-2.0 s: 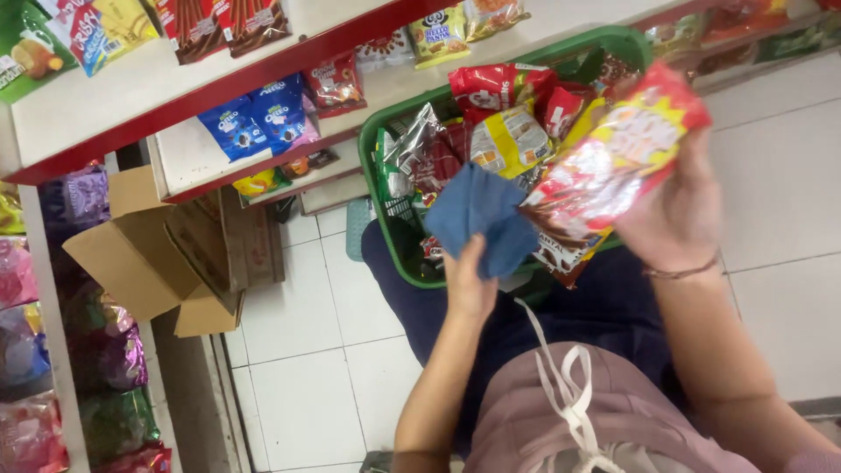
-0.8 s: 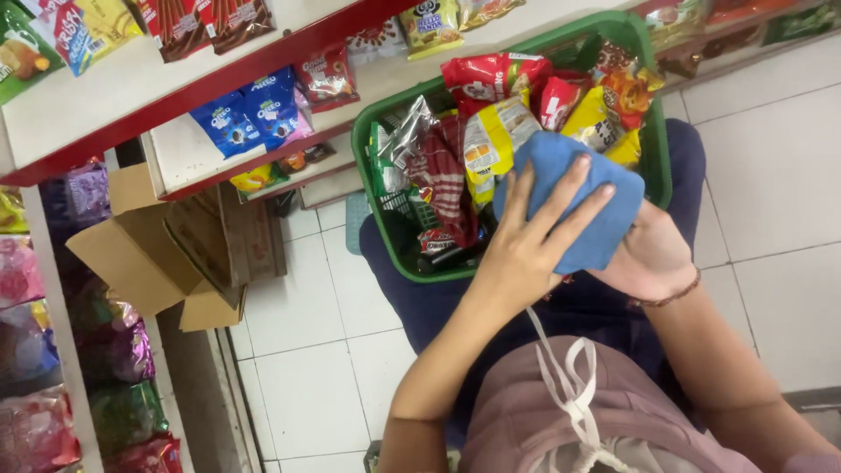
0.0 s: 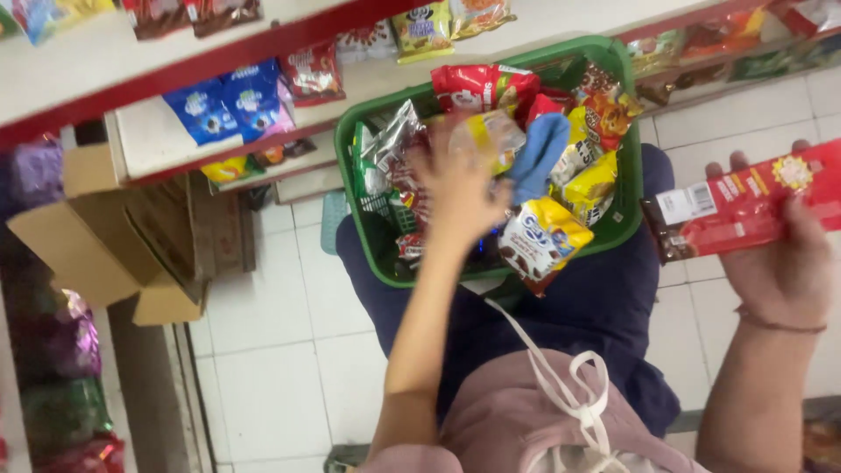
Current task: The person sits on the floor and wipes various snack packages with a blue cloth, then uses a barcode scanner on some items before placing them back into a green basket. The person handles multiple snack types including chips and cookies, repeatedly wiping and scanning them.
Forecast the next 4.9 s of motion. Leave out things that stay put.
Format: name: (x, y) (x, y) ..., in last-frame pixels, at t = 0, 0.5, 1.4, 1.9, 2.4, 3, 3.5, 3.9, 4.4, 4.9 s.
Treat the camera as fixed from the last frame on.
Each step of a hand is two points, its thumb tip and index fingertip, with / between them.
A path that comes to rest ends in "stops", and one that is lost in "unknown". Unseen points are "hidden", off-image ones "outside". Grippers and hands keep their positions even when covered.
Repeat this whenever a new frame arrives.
maroon checked cloth: (423, 177) (444, 195) (438, 219) (492, 231) (474, 170) (422, 168) (407, 198) stops
red Choki Stix packet: (749, 204) (611, 194) (555, 163) (541, 164) (533, 198) (528, 198) (549, 181) (569, 152) (598, 145) (601, 150)
black barcode scanner: (466, 230) (466, 230) (466, 230) (466, 230) (466, 230) (466, 230) (466, 230) (466, 230) (472, 231) (542, 296)
left hand: (510, 190)/(500, 129) (469, 239)/(452, 192) (466, 235)/(438, 197) (524, 264)/(536, 239) (507, 194)/(509, 144) (440, 121)/(453, 86) (456, 215)/(451, 179) (458, 258)/(458, 203) (469, 267)/(454, 224) (543, 366)/(540, 323)
right hand: (801, 207)/(795, 159) (648, 189)/(635, 149) (633, 151)/(571, 107) (572, 141)/(523, 124) (544, 180)/(510, 166) (565, 162)/(506, 153) (566, 165)/(538, 158) (570, 166)/(554, 145) (599, 158)/(589, 135) (599, 163)/(593, 137)

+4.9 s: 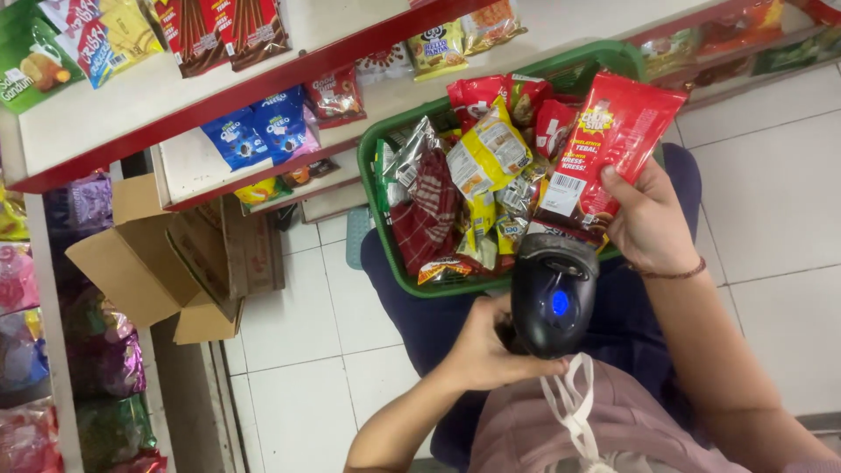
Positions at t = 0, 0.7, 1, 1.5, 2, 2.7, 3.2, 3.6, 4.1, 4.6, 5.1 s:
maroon checked cloth: (426, 213) (426, 213) (426, 213) (426, 213) (426, 213) (426, 213) (426, 213) (426, 213) (421, 203) (401, 153) (405, 170)
red Choki Stix packet: (608, 155) (617, 156) (457, 163) outside (195, 12) (199, 15) (196, 19) (219, 50) hidden hidden hidden
black barcode scanner: (552, 300) (510, 229) (497, 237) (472, 252) (472, 252) (472, 252) (472, 252) (472, 252) (472, 252) (472, 252) (483, 237)
yellow Kacang Atom bag: (488, 154) (488, 154) (488, 154) (488, 154) (488, 154) (488, 154) (488, 154) (488, 154) (484, 160) (481, 157) (500, 139)
left hand: (558, 369)/(554, 327) (493, 248)/(487, 211) (465, 238)/(443, 188) (184, 42)/(162, 32) (217, 55)/(193, 52) (204, 55)/(192, 50) (200, 57)/(191, 55) (200, 67)/(161, 50) (459, 233)/(436, 188) (411, 184)/(391, 153) (465, 257)/(474, 222)
right hand: (607, 168)/(600, 143) (629, 159)/(583, 140) (483, 182)/(471, 127) (268, 31)/outside (282, 43)/outside (278, 33)/outside (278, 36)/outside (270, 20)/outside (510, 187)/(510, 157) (500, 197)/(474, 157) (532, 163)/(505, 142)

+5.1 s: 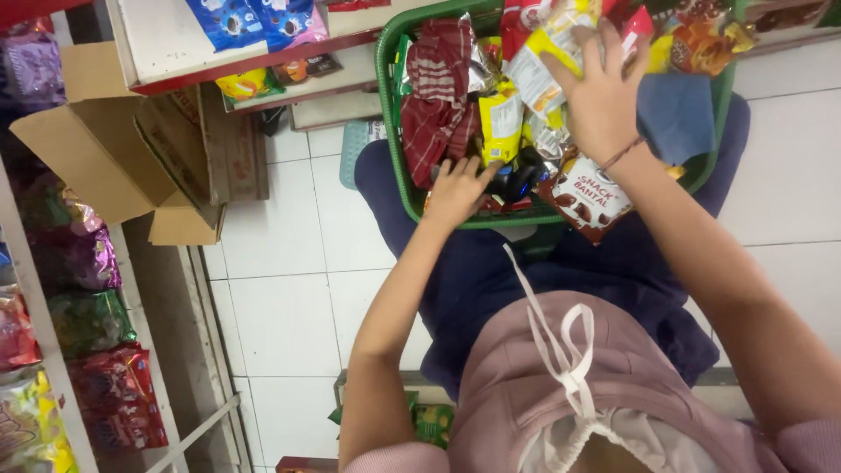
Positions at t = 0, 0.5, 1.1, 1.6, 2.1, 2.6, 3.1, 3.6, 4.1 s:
black barcode scanner: (515, 177) (452, 145) (426, 139) (413, 134) (416, 133) (411, 145) (444, 144) (464, 137) hidden
small red Good Time cookie packet: hidden hidden hidden hidden (491, 211) (505, 203) (520, 154) (602, 135) (525, 159)
left hand: (482, 197)/(498, 158) (454, 177)/(424, 144) (442, 167)/(411, 140) (434, 161)/(397, 140) (434, 162)/(397, 141) (442, 169)/(420, 156) (481, 191)/(468, 162) (479, 172)/(462, 152) (499, 172)/(487, 145)
right hand: (580, 95)/(555, 65) (520, 203)/(519, 194) (511, 205)/(510, 201) (509, 208)/(507, 200) (506, 219)/(506, 212) (512, 192)/(512, 184) (537, 113)/(530, 119) (575, 89)/(553, 111) (537, 127)/(541, 109)

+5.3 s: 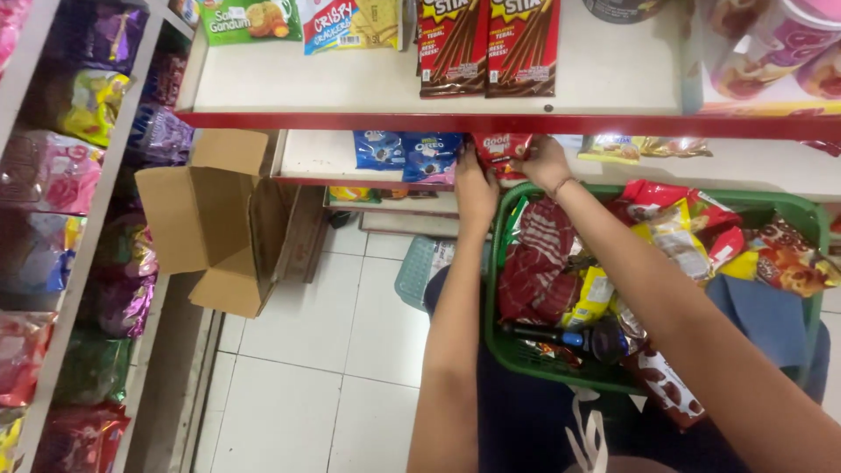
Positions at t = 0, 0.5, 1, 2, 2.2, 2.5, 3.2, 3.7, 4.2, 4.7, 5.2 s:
blue cloth: (760, 318) (760, 318) (760, 318) (760, 318) (760, 318) (760, 318) (760, 318) (760, 318) (799, 350) (761, 312) (749, 303)
small red Good Time cookie packet: (502, 150) (500, 157) (501, 164) (518, 157) stops
yellow Kacang Atom bag: (677, 239) (677, 239) (677, 239) (707, 285) (744, 330) outside outside outside outside outside outside
orange and silver foil snack packet: hidden hidden hidden (659, 336) (661, 329) (664, 318) (673, 287) (652, 256) (698, 278) stops
left hand: (488, 169)/(471, 141) (492, 171)/(472, 142) (498, 186)/(485, 161) (616, 323)/(609, 291) (658, 330)/(661, 285) (715, 315)/(709, 273) (617, 275)/(611, 271) (602, 268)/(610, 262) (743, 366)/(781, 325) (705, 303)/(696, 298) (738, 278)/(712, 266)
right hand: (513, 165)/(521, 145) (509, 161)/(522, 131) (563, 198)/(590, 158) (705, 284)/(711, 281) (724, 299)/(718, 291) (744, 335)/(809, 287) (822, 312)/outside (822, 322)/outside outside outside outside

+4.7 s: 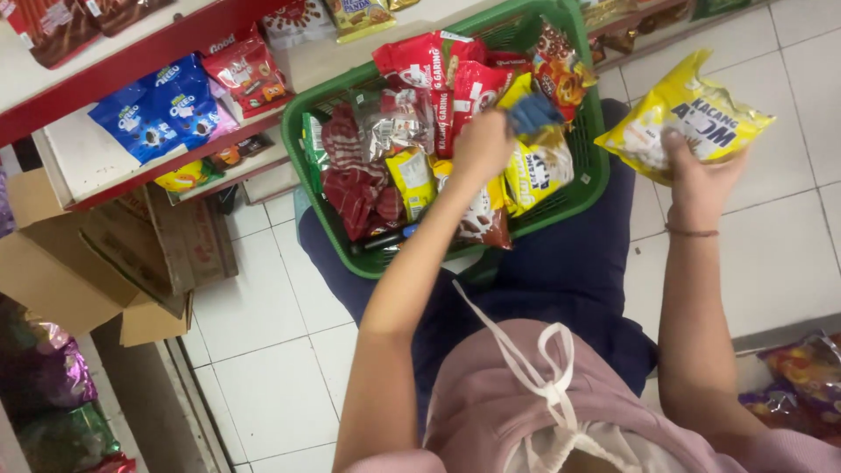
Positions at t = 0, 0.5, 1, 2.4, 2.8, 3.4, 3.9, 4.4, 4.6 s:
blue cloth: (532, 116) (462, 123) (519, 185) (423, 127) (419, 132) (410, 135) (414, 139) (422, 141) (435, 177)
yellow Kacang Atom bag: (686, 124) (666, 118) (686, 141) (585, 88) (548, 65) (529, 132) stops
yellow Kacang Atom bag: (536, 164) (536, 164) (532, 116) (473, 98) (468, 103) (458, 101) (463, 106) (463, 117) (463, 117)
white snack packet with red sunburst logo: hidden hidden hidden hidden hidden (515, 139) (524, 147) (618, 164) (627, 156)
left hand: (509, 128)/(505, 126) (475, 96)/(464, 94) (556, 154)/(548, 140) (452, 125)/(429, 100) (447, 128)/(423, 100) (439, 128)/(409, 99) (443, 134)/(417, 108) (423, 92)/(399, 70) (397, 137)/(375, 90)
right hand: (670, 134)/(722, 108) (645, 133)/(697, 104) (671, 151)/(722, 129) (570, 119)/(605, 79) (535, 109)/(529, 98) (509, 140)/(509, 122) (544, 143)/(537, 136) (660, 153)/(639, 140) (644, 162)/(629, 148)

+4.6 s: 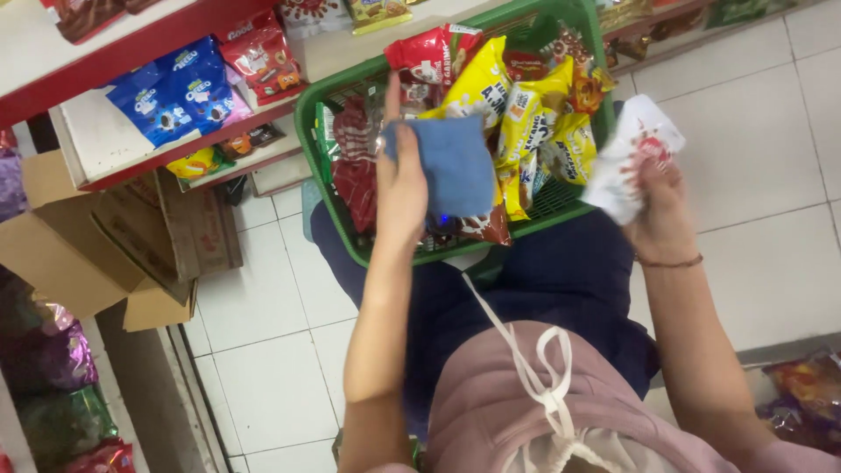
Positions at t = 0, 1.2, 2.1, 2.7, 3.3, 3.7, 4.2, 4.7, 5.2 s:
blue cloth: (447, 164) (448, 287) (437, 329) (478, 260) (491, 259) (444, 181) (455, 160) stops
maroon checked cloth: (355, 164) (355, 164) (355, 164) (355, 164) (355, 164) (355, 164) (366, 168) (420, 252) (394, 244)
white snack packet with red sunburst logo: (635, 158) hidden (529, 171) (568, 173) (570, 148) (619, 151) (587, 166) (565, 190) (522, 200)
left hand: (410, 125)/(391, 78) (526, 258)/(529, 198) (503, 252)/(484, 221) (537, 247)/(549, 197) (558, 256)/(587, 215) (505, 211)/(501, 153) (393, 191)/(376, 160) (515, 256)/(499, 217) (486, 202)/(464, 159)
right hand: (651, 164)/(637, 150) (549, 189)/(509, 174) (560, 201)/(550, 135) (571, 164)/(516, 152) (615, 167)/(571, 150) (649, 157)/(621, 120) (601, 166)/(586, 133) (536, 210)/(526, 174) (547, 173)/(509, 159)

